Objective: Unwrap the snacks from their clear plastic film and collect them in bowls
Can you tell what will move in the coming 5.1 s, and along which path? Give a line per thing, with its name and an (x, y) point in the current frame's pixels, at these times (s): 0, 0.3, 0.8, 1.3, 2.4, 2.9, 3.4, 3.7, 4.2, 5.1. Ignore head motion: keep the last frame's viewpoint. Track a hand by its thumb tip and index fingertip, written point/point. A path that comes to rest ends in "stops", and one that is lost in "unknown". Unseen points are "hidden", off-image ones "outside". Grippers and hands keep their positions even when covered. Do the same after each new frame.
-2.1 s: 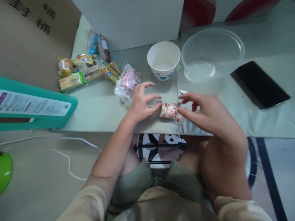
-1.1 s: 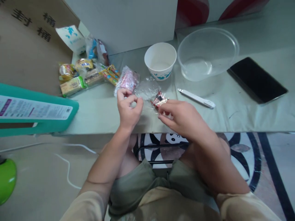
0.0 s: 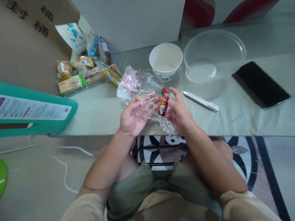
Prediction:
red and brown snack packets: (164, 103) (165, 103) (170, 95) (182, 91) (178, 107) (206, 62) (206, 65) stops
clear plastic film: (151, 98) (147, 83) (143, 67) (148, 72) (116, 58) (135, 92) (143, 97) (163, 120) (183, 138) (180, 126)
left hand: (143, 100)/(144, 105) (132, 84)/(149, 98) (135, 83)/(131, 85) (149, 99)/(150, 103) (89, 80)/(88, 68) (106, 86)/(115, 100) (118, 90)/(134, 92) (130, 113)/(128, 117) (142, 139)/(151, 131) (148, 114)/(140, 123)
right hand: (165, 100)/(165, 89) (166, 97)/(157, 97) (176, 91)/(175, 86) (185, 89)/(190, 83) (178, 106)/(181, 89) (208, 54)/(215, 27) (178, 119)/(174, 116) (198, 133)/(193, 129) (210, 140)/(204, 141) (215, 135)/(215, 145)

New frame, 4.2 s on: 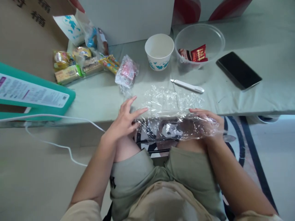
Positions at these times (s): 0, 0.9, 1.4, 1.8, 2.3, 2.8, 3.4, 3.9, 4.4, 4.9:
clear plastic film: (175, 115) (172, 106) (170, 104) (153, 106) (163, 99) (166, 98) (156, 81) (156, 87) (158, 86) (164, 59)
left hand: (139, 122)/(146, 113) (143, 97)/(136, 104) (150, 99)/(151, 90) (126, 85)/(135, 79) (152, 93)/(155, 90) (154, 93)/(147, 89) (153, 84)/(152, 81) (144, 89)/(147, 86) (161, 87)/(159, 84) (140, 78)/(140, 83)
right hand: (197, 114)/(193, 116) (202, 114)/(203, 123) (183, 110)/(187, 92) (153, 102)/(154, 103) (173, 95)/(170, 98) (177, 84)/(174, 76) (163, 85)/(166, 80) (165, 81)/(165, 83) (163, 82)/(163, 86) (170, 59)/(177, 55)

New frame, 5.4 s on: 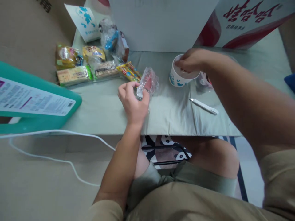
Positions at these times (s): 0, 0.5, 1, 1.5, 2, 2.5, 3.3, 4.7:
clear plastic film: (198, 81) (192, 75) (187, 71) stops
pink and white snack packets: (147, 83) (149, 90) (175, 107) (171, 106) (178, 110) (168, 105) (171, 97) (174, 104)
clear plastic film: (147, 85) (150, 94) (174, 112) (170, 110) (177, 111) (167, 106) (169, 97) (179, 105)
white utility knife: (204, 106) (204, 106) (204, 106) (204, 106) (204, 106) (202, 104) (184, 105) (213, 102)
left hand: (144, 91)/(140, 90) (149, 95)/(144, 95) (181, 99)/(172, 95) (178, 106)/(171, 97) (184, 113)/(178, 102) (173, 104)/(167, 97) (178, 97)/(164, 93) (168, 103)/(166, 99)
right hand: (172, 66)/(180, 64) (172, 117)/(170, 118) (190, 114)/(183, 100) (173, 128)/(171, 123) (178, 112)/(184, 108) (199, 106)/(201, 100) (187, 108)/(187, 117) (202, 109)/(200, 110)

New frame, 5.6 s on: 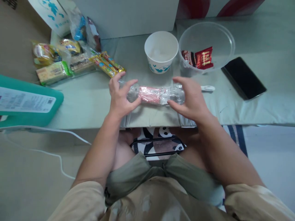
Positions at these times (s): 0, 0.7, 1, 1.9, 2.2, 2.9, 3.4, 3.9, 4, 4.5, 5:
pink and white snack packets: (150, 95) (147, 102) (145, 103) (226, 40) (202, 49) stops
clear plastic film: (158, 95) (155, 93) (152, 86) (152, 103) (152, 104) (160, 97) (155, 92) (155, 84) (154, 80) (163, 98) (153, 103)
left hand: (141, 97)/(136, 85) (132, 87)/(132, 92) (134, 82)/(135, 87) (132, 73)/(134, 78) (134, 76)/(135, 79) (131, 85)/(125, 83) (134, 84)/(130, 79) (130, 88)/(130, 82) (127, 84)/(126, 82) (121, 75)/(128, 89) (130, 97)/(130, 82)
right hand: (174, 97)/(170, 86) (157, 106)/(149, 105) (149, 104)/(143, 96) (217, 47)/(214, 52) (204, 78)/(202, 71) (196, 78)/(199, 81) (175, 90)/(179, 90) unknown

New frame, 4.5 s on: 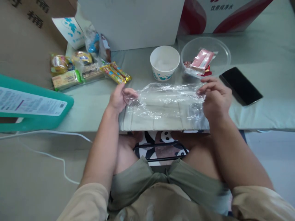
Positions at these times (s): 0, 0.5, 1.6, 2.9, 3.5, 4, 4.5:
clear plastic film: (167, 103) (158, 108) (159, 119) (166, 105) (161, 107) (159, 107) (162, 106)
left hand: (129, 82)/(134, 94) (136, 101)/(136, 88) (143, 108)/(147, 92) (150, 96)/(152, 102) (147, 85)/(148, 95) (151, 106)/(146, 91) (156, 101)/(153, 100)
right hand: (204, 89)/(201, 91) (195, 96)/(194, 88) (170, 111)/(171, 98) (173, 100)/(176, 107) (168, 111)/(165, 114) (167, 105)/(175, 84) (170, 97)/(176, 93)

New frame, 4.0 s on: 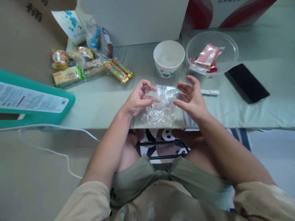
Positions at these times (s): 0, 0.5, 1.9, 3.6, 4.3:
clear plastic film: (162, 104) (166, 103) (171, 96) (169, 54) (169, 54)
yellow snack sticks in film: (118, 70) (118, 70) (118, 70) (125, 69) (184, 93)
left hand: (154, 103)/(149, 88) (159, 98)/(156, 97) (171, 94)/(167, 93) (132, 73)/(125, 70) (182, 92)/(179, 91)
right hand: (171, 102)/(180, 81) (175, 94)/(180, 90) (178, 96)/(175, 92) (173, 95)/(173, 94) (189, 84)/(186, 78)

